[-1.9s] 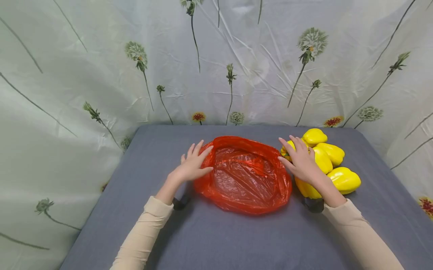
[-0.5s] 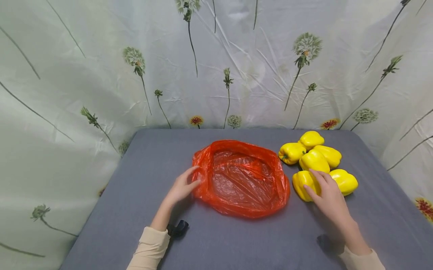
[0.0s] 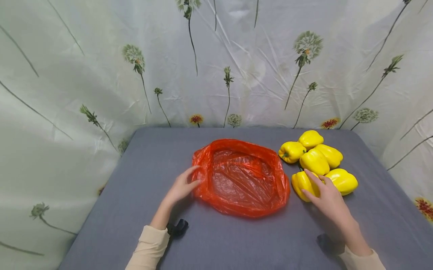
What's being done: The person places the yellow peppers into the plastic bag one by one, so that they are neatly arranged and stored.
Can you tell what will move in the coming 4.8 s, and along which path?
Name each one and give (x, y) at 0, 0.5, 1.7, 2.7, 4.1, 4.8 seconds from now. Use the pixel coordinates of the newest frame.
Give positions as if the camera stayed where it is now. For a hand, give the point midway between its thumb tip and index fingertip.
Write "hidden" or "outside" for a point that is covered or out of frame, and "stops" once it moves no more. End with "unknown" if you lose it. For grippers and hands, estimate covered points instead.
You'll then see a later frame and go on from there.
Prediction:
yellow bell pepper: (305, 186) (306, 185) (285, 163) (249, 159) (225, 155) (221, 155)
right hand: (303, 181) (306, 179) (292, 159) (254, 153) (229, 148) (226, 149)

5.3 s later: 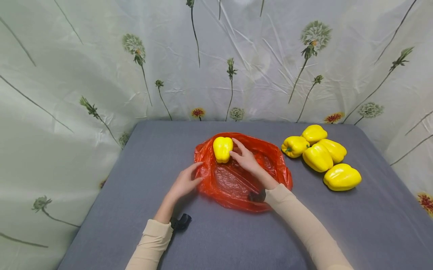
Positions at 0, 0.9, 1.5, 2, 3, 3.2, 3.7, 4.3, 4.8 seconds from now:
yellow bell pepper: (317, 157) (317, 157) (317, 157) (317, 157) (311, 162) (309, 163) (305, 164) (307, 163) (304, 159)
right hand: (229, 145) (255, 149) (288, 145) (314, 142) (315, 153) (312, 153) (305, 157) (312, 156) (310, 154)

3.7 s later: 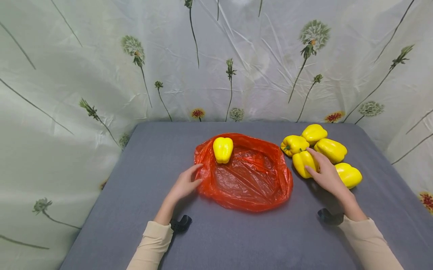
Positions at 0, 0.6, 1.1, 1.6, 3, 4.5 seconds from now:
yellow bell pepper: (305, 164) (307, 162) (304, 158) (294, 155) (250, 157) (243, 150)
right hand: (305, 157) (312, 156) (310, 153) (299, 151) (251, 150) (246, 146)

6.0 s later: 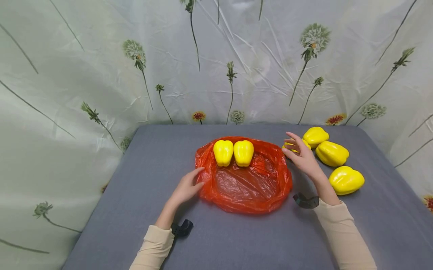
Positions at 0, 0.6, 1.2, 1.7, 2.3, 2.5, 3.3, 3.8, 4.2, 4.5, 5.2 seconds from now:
yellow bell pepper: (295, 148) (295, 148) (295, 148) (295, 153) (295, 158) (296, 159) (302, 152) (296, 152) (282, 157) (272, 161) (265, 161)
right hand: (285, 141) (300, 131) (297, 137) (294, 147) (294, 152) (297, 154) (308, 148) (302, 148) (287, 152) (276, 156) (267, 156)

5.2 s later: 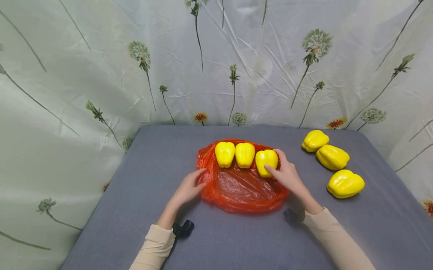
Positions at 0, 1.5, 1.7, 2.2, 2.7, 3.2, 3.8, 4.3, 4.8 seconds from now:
right hand: (268, 158) (269, 158) (269, 158) (268, 158) (275, 159) (294, 158) (319, 161) (346, 167) (361, 176)

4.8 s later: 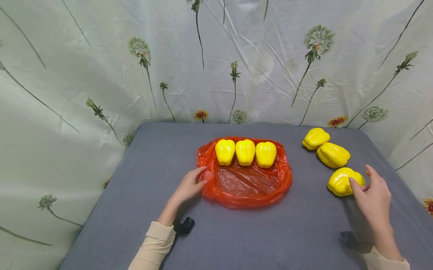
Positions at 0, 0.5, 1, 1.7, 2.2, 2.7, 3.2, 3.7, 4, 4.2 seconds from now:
yellow bell pepper: (345, 181) (343, 181) (337, 178) (331, 176) (326, 174) (311, 172) (289, 171) (271, 166) (264, 165) (259, 167)
right hand: (361, 174) (354, 177) (342, 175) (335, 174) (330, 170) (316, 168) (292, 166) (274, 162) (265, 162) (259, 163)

